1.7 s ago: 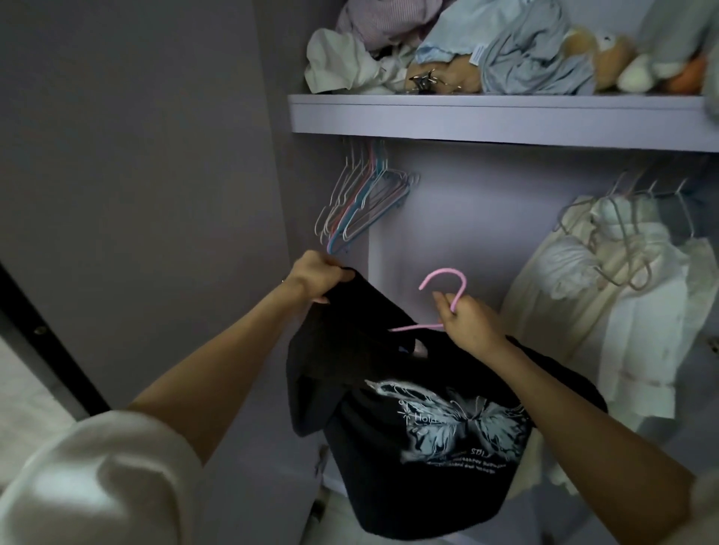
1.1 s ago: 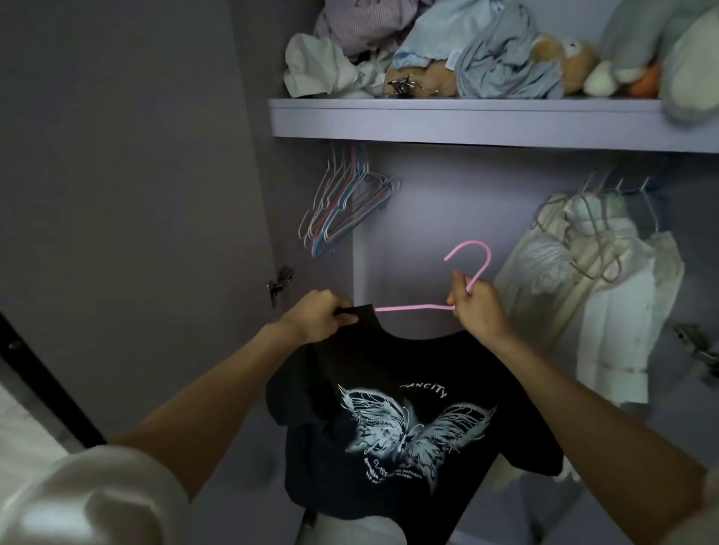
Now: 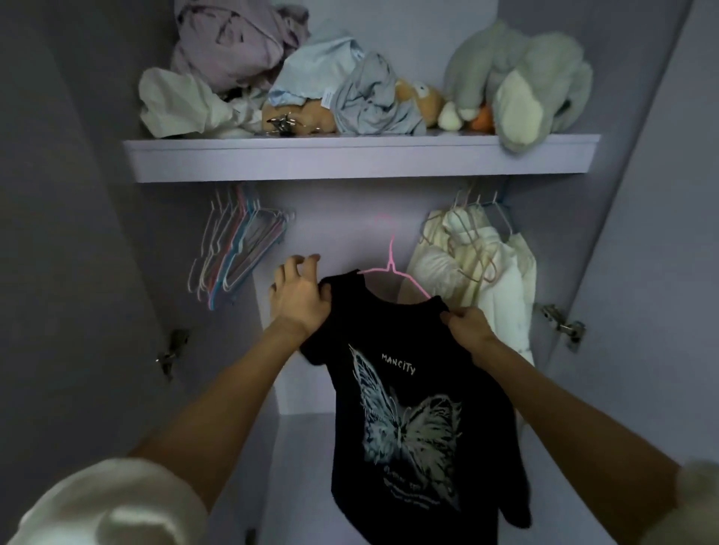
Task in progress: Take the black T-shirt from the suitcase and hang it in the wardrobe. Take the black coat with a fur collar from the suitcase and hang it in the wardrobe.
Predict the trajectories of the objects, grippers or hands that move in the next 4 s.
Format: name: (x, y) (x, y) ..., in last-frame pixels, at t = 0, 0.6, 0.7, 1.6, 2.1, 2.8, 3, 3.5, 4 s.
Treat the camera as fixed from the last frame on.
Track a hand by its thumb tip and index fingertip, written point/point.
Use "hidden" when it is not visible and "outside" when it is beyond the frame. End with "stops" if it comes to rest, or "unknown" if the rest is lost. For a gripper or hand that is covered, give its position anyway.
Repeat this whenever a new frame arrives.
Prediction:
black butterfly T-shirt: (410, 410) (438, 318) (439, 310) (451, 324) (455, 303) stops
pink hanger: (391, 271) (440, 206) (441, 196) (466, 211) stops
left hand: (326, 281)/(314, 251) (395, 200)/(392, 150) (397, 202)/(392, 151) (375, 260)/(371, 217) (312, 426)/(302, 389) outside outside outside outside
right hand: (443, 313)/(440, 320) (460, 242)/(459, 252) (457, 232)/(454, 245) (471, 271)/(470, 259) (378, 409)/(364, 407) outside outside outside outside

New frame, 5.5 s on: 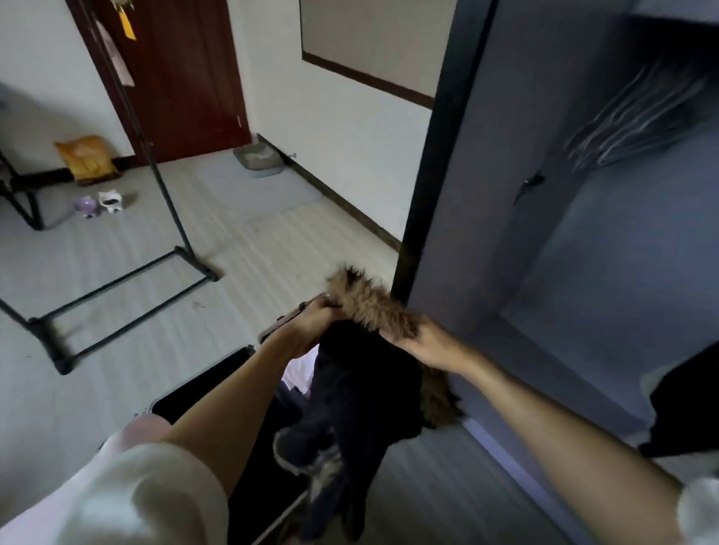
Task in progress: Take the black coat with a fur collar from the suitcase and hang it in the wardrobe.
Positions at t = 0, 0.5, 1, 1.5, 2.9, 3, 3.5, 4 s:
black coat with fur collar: (365, 376) (584, 383) (644, 265) (615, 215) (576, 242) (585, 248) (604, 300) (623, 294)
white wire hanger: (667, 126) (667, 126) (667, 126) (667, 126) (704, 172) (704, 192) (707, 202) (699, 199)
left hand: (342, 322)/(357, 319) (570, 273)/(567, 272) (655, 206)/(643, 199) (606, 158)/(600, 159) (585, 182)/(584, 182) (594, 190)/(603, 190) (648, 233)/(673, 234) (680, 216)/(689, 222)
right hand: (382, 329)/(371, 314) (647, 333)/(631, 331) outside (711, 147)/(695, 154) (648, 220)/(659, 209) (646, 237)/(658, 227) (655, 300)/(665, 282) (658, 275)/(654, 263)

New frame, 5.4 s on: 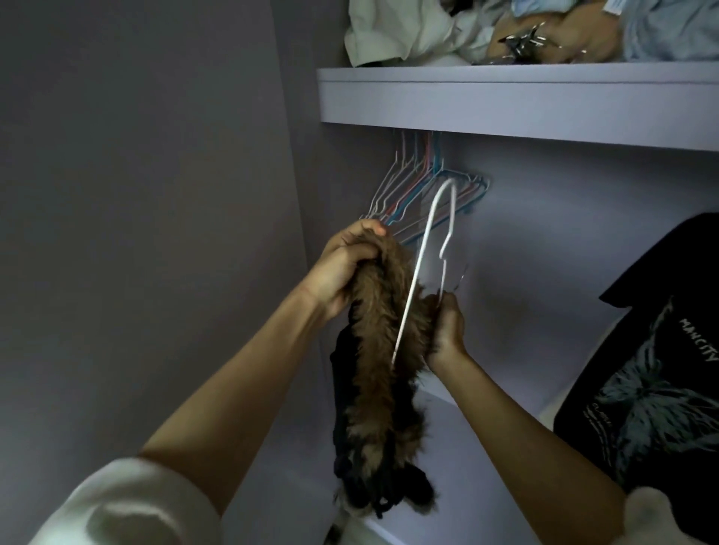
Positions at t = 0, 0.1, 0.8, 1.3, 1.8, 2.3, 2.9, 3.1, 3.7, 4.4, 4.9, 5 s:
black coat with fur collar: (380, 382) (376, 384) (407, 369) (436, 373) (426, 382) (424, 380) (458, 392) (433, 392) (490, 375) (641, 377) outside outside
white wire hanger: (430, 275) (451, 271) (460, 301) (494, 312) (478, 326) (470, 331) (489, 310) (480, 314) (521, 297) (713, 256) outside outside
left hand: (378, 259)/(388, 240) (368, 253)/(378, 234) (328, 271)/(349, 253) (342, 276)/(351, 280) (380, 264)/(381, 259) (387, 256)/(377, 252) (410, 305)/(407, 287) (393, 299)/(399, 283) (424, 286)/(437, 276) (598, 234)/(633, 170) (650, 204)/(697, 104) (648, 204)/(696, 105)
right hand: (435, 292)/(429, 304) (449, 273)/(440, 292) (509, 273)/(497, 306) (524, 276)/(522, 293) (487, 287)/(481, 307) (475, 290)/(476, 300) (491, 266)/(494, 283) (546, 288)/(532, 282) (606, 349)/(611, 340) outside outside outside

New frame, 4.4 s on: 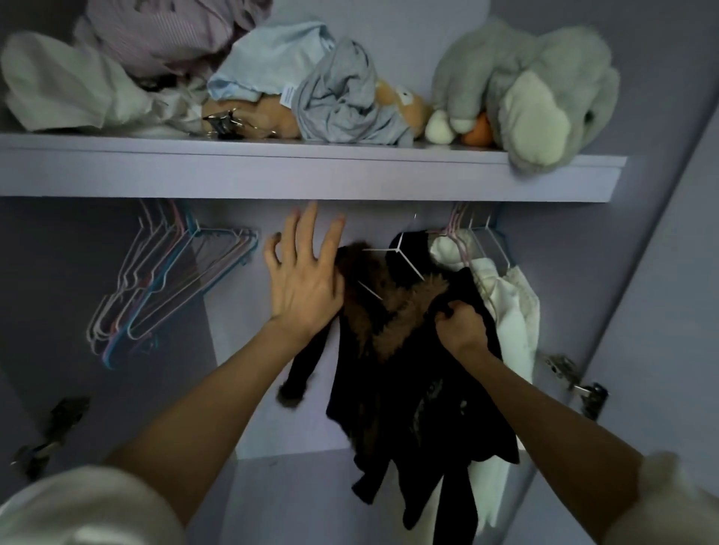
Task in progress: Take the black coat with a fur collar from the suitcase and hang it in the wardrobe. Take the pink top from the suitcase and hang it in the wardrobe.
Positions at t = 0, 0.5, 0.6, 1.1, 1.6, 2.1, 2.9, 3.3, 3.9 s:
black coat with fur collar: (393, 360) (444, 366) (446, 360) (443, 362) (438, 361) (471, 396) stops
white wire hanger: (395, 264) (443, 244) (437, 243) (436, 242) (437, 233) (457, 251) stops
left hand: (327, 267)/(331, 217) (352, 238)/(347, 172) (352, 238)/(347, 173) (350, 240)/(346, 174) (335, 300)/(339, 240) outside/(252, 491) unknown
right hand: (439, 312)/(443, 310) (471, 276)/(469, 268) (463, 273)/(462, 268) (456, 279)/(460, 275) (452, 334)/(452, 308) (371, 510)/(353, 493) unknown

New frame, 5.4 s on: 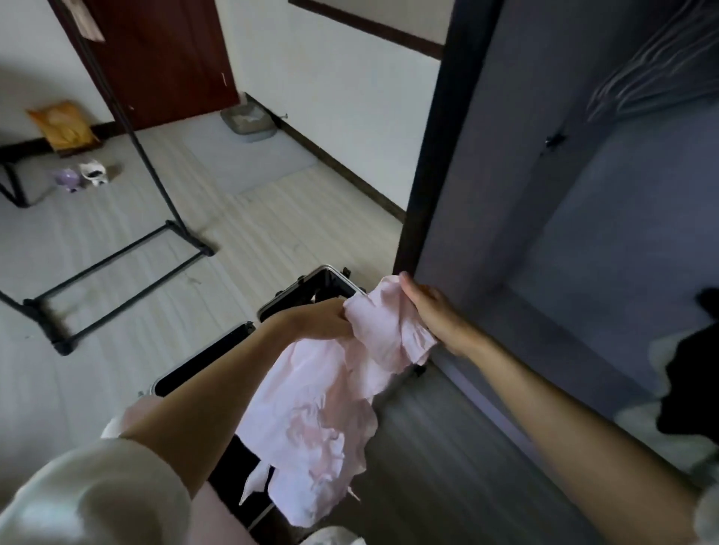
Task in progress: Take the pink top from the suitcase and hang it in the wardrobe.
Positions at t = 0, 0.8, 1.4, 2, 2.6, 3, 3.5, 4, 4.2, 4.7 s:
pink top: (331, 393) (708, 289) outside (701, 279) (657, 201) (619, 186) (606, 173) (608, 191) (606, 197) (615, 232)
white wire hanger: (706, 70) (706, 70) (706, 70) (706, 70) (706, 70) (706, 70) (710, 66) outside outside outside
left hand: (352, 331)/(361, 336) outside outside outside (703, 157)/(679, 152) (645, 106)/(620, 115) (625, 115)/(600, 121) (634, 131)/(628, 136) (631, 133)/(629, 135) (657, 165)/(651, 171)
right hand: (396, 274)/(382, 301) outside outside outside outside (698, 92)/(685, 89) (664, 75)/(673, 77) outside (693, 203)/(701, 187) outside

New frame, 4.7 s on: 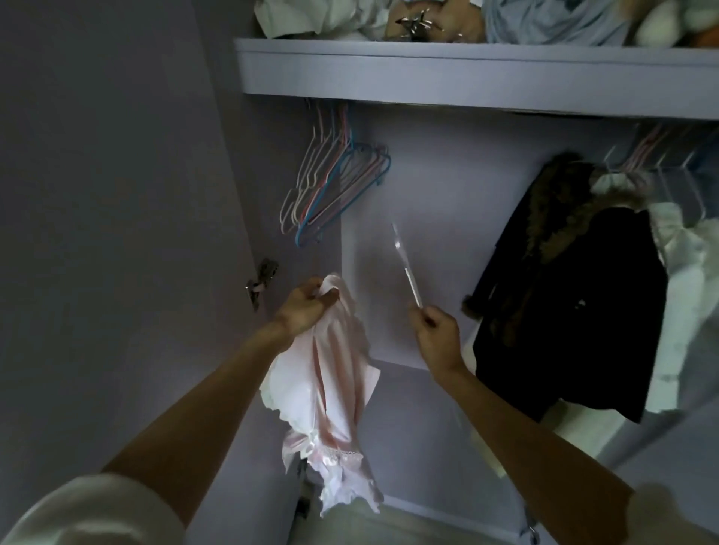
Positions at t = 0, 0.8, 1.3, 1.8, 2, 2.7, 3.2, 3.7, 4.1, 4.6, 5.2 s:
pink top: (326, 382) (365, 367) (377, 378) (384, 371) (370, 350) (377, 350) (371, 349) (372, 351) (361, 337) (377, 322) (379, 319)
white wire hanger: (413, 287) (480, 322) (410, 313) (436, 294) (434, 294) (440, 284) (418, 285) (386, 303) (371, 268) (367, 239) (375, 244)
left hand: (336, 289)/(336, 294) (354, 281)/(371, 280) (375, 298)/(375, 288) (290, 302)/(286, 290) (302, 283)/(289, 272) (301, 262)/(293, 254) (369, 271)/(351, 261) (321, 268)/(337, 259) (302, 264)/(319, 258) (302, 245)/(313, 219) (322, 211)/(314, 185)
right hand: (411, 309)/(423, 329) (470, 294)/(471, 304) (429, 249)/(436, 277) (436, 245)/(442, 271) (436, 235)/(439, 249) (439, 222)/(444, 229) (414, 225)/(416, 246) (446, 295)/(439, 284) (482, 289)/(478, 274) (409, 318)/(410, 304) (443, 251)/(444, 245)

